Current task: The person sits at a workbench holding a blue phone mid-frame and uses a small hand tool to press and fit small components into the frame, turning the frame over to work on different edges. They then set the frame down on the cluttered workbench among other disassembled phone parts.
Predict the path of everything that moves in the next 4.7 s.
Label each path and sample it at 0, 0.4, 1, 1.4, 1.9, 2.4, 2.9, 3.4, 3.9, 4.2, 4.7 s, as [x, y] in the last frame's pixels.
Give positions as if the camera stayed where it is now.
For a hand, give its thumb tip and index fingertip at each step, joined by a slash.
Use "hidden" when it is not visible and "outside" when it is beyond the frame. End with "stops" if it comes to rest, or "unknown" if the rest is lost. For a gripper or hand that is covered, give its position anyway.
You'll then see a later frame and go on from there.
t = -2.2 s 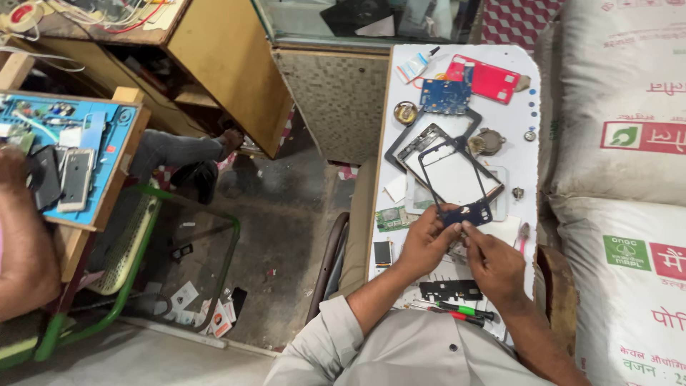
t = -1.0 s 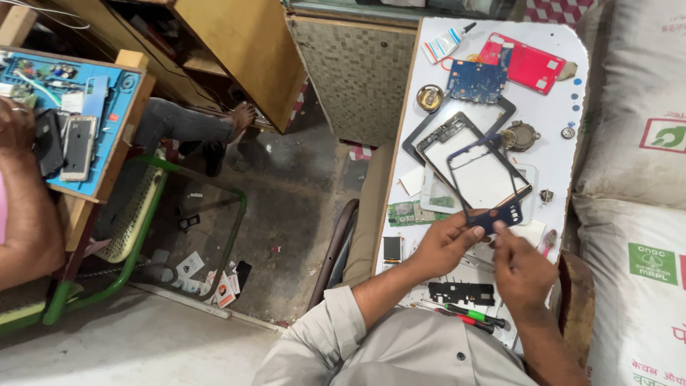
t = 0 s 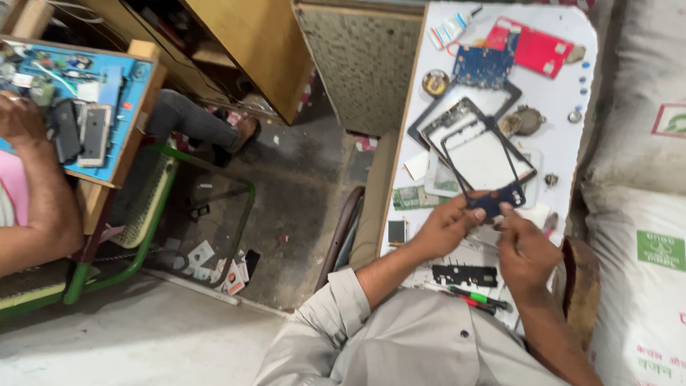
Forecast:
blue phone mid-frame: [483, 170] [463, 158] [458, 161] [462, 165] [486, 166] [486, 163] [483, 165] [459, 163] [458, 162] [455, 161] [477, 166]
small metal pry tool: [498, 220] [516, 216] [511, 216] [507, 215] [503, 215] [505, 210] [506, 212] [492, 213] [493, 211] [495, 215] [499, 222]
left hand: [482, 213]/[494, 196] [467, 206]/[477, 193] [458, 208]/[467, 197] [460, 213]/[468, 204] [477, 207]/[490, 197] [480, 204]/[491, 193] [476, 207]/[488, 196] [459, 215]/[467, 203] [456, 211]/[465, 199] [455, 209]/[465, 195] [461, 216]/[460, 187]
right hand: [506, 219]/[506, 206] [517, 225]/[522, 210] [486, 228]/[490, 215] [499, 226]/[502, 216] [503, 222]/[504, 210] [505, 219]/[505, 205] [503, 219]/[501, 208] [494, 229]/[496, 214] [489, 230]/[491, 213] [484, 233]/[483, 216] [500, 235]/[506, 222]

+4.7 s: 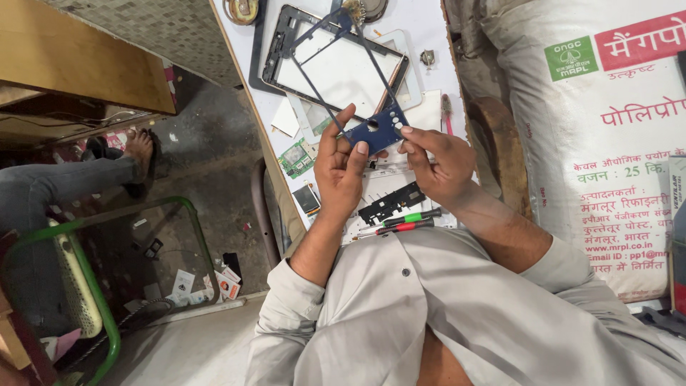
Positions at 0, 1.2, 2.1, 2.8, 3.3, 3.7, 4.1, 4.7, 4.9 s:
blue phone mid-frame: [349, 81] [342, 120] [347, 107] [353, 100] [352, 103] [356, 96] stops
small metal pry tool: [400, 131] [384, 139] [375, 147] [380, 146] [386, 138] [378, 147] stops
left hand: [363, 144]/[349, 111] [380, 154]/[377, 151] [378, 153]/[376, 150] [378, 154]/[373, 157] stops
right hand: [408, 143]/[405, 129] [399, 145]/[392, 137] [390, 147]/[387, 144] [395, 147]/[391, 142] [398, 145]/[393, 139] [394, 149]/[390, 144] stops

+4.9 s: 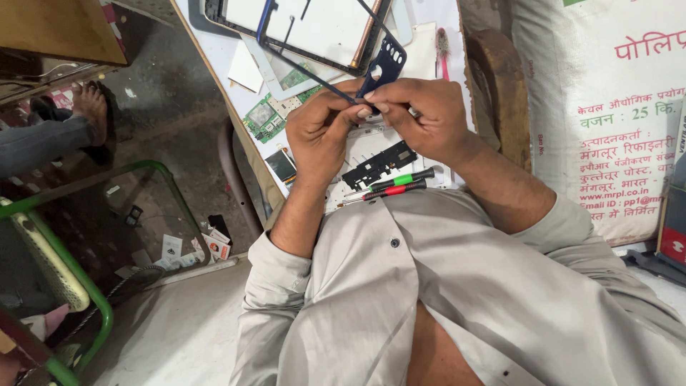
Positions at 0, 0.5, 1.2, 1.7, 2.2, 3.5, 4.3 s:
blue phone mid-frame: [330, 39] [331, 42] [329, 43] [330, 38] [332, 37] [343, 39] [383, 17]
small metal pry tool: [361, 101] [361, 103] [361, 105] [360, 104] [360, 104] [399, 70] [398, 62]
left hand: [361, 107]/[358, 110] [364, 111]/[358, 114] [363, 111]/[355, 113] [364, 108]/[357, 105] [365, 109]/[359, 100] [331, 98]/[334, 83] [341, 66]/[356, 66]
right hand: [380, 101]/[375, 96] [385, 100]/[376, 95] [378, 107]/[376, 98] [378, 105]/[376, 97] [380, 104]/[375, 97] [415, 78]/[413, 68] [417, 69]/[420, 69]

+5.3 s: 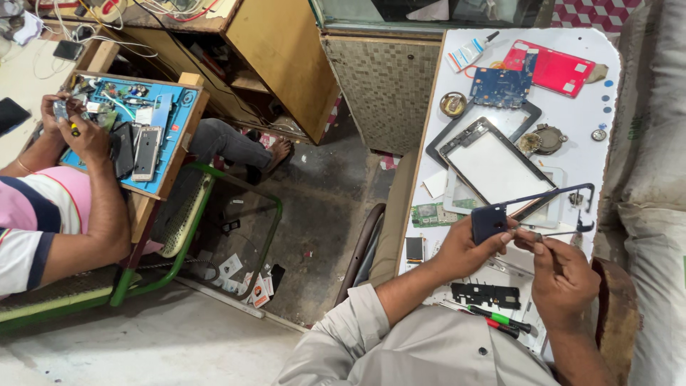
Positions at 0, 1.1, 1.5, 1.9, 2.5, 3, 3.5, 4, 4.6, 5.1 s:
blue phone mid-frame: [533, 214] [480, 213] [481, 207] [482, 216] [478, 199] [464, 196] [457, 193] [450, 195] stops
small metal pry tool: [539, 238] [530, 239] [555, 228] [538, 232] [530, 232] [524, 237] [517, 236] [507, 237] stops
left hand: [510, 238]/[511, 225] [503, 230]/[508, 224] [494, 224]/[504, 221] [494, 222]/[494, 222] [484, 220]/[490, 216] [472, 220]/[482, 216] [479, 230]/[482, 215] [485, 238]/[480, 220] [485, 237]/[478, 230] [485, 238]/[477, 231]
right hand: [539, 245]/[538, 238] [543, 245]/[544, 237] [551, 239]/[563, 227] [544, 238]/[547, 231] [539, 245]/[540, 241] [529, 245]/[535, 240] [517, 244]/[524, 223] [516, 250]/[514, 231] stops

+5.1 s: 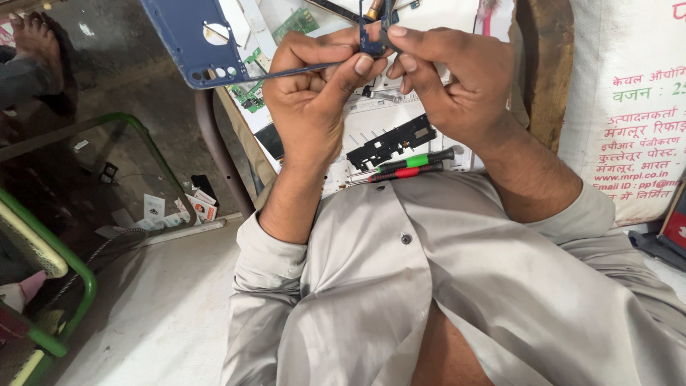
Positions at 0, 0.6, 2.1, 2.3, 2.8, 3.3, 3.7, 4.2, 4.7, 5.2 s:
blue phone mid-frame: [268, 21] [267, 21] [272, 36] [279, 30] [276, 28] [272, 29] [270, 28] [270, 24] [275, 26] [279, 28]
right hand: [406, 51]/[395, 35] [409, 53]/[400, 42] [420, 46]/[405, 38] [420, 43]/[407, 34] [412, 48]/[401, 38] [415, 47]/[398, 37] [410, 53]/[389, 47] [411, 54]/[390, 44] [414, 45]/[403, 31] [407, 53]/[397, 38]

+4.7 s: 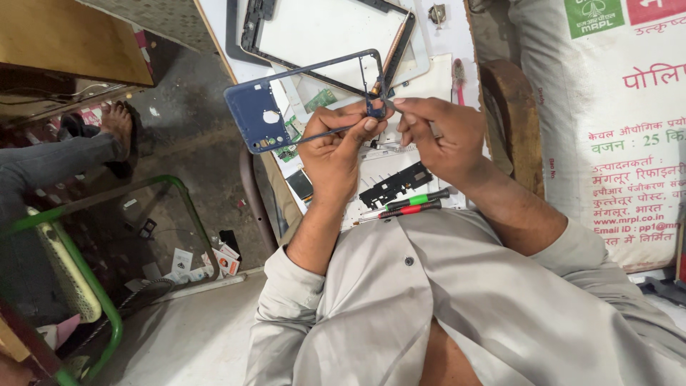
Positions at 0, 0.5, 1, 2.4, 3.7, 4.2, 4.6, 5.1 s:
small metal pry tool: [390, 105] [390, 110] [390, 112] [385, 110] [376, 117] [387, 111] stops
right hand: [409, 111]/[400, 101] [404, 116]/[395, 106] [407, 116]/[398, 107] [409, 114]/[396, 103] [398, 128]/[386, 118] [406, 117]/[396, 104] [405, 115]/[399, 103] [399, 122]/[395, 109]

